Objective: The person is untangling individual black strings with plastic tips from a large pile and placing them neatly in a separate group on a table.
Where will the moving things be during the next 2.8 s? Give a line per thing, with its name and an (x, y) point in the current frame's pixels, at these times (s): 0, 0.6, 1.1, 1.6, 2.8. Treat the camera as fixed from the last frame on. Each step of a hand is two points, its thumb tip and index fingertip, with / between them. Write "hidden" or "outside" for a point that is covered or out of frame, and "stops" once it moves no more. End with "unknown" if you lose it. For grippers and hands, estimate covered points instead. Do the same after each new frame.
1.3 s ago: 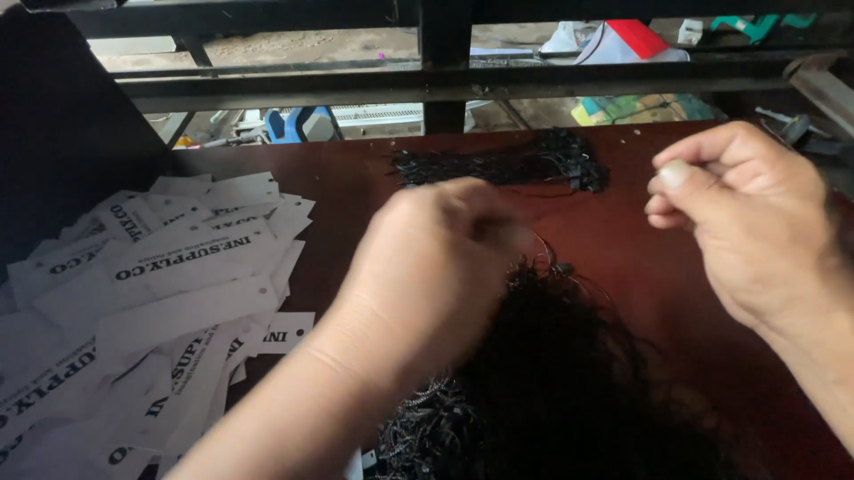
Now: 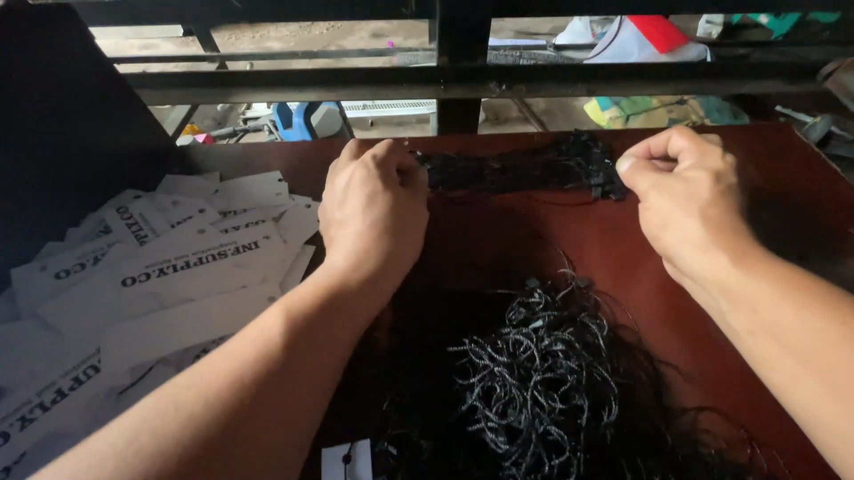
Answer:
left hand: (410, 169)/(418, 183) (385, 171)/(393, 155) (402, 174)/(383, 156) (394, 163)/(375, 148) (448, 271)/(430, 277)
right hand: (630, 167)/(627, 165) (644, 153)/(629, 143) (619, 145)/(613, 130) (573, 155)/(563, 136) (600, 311)/(595, 309)

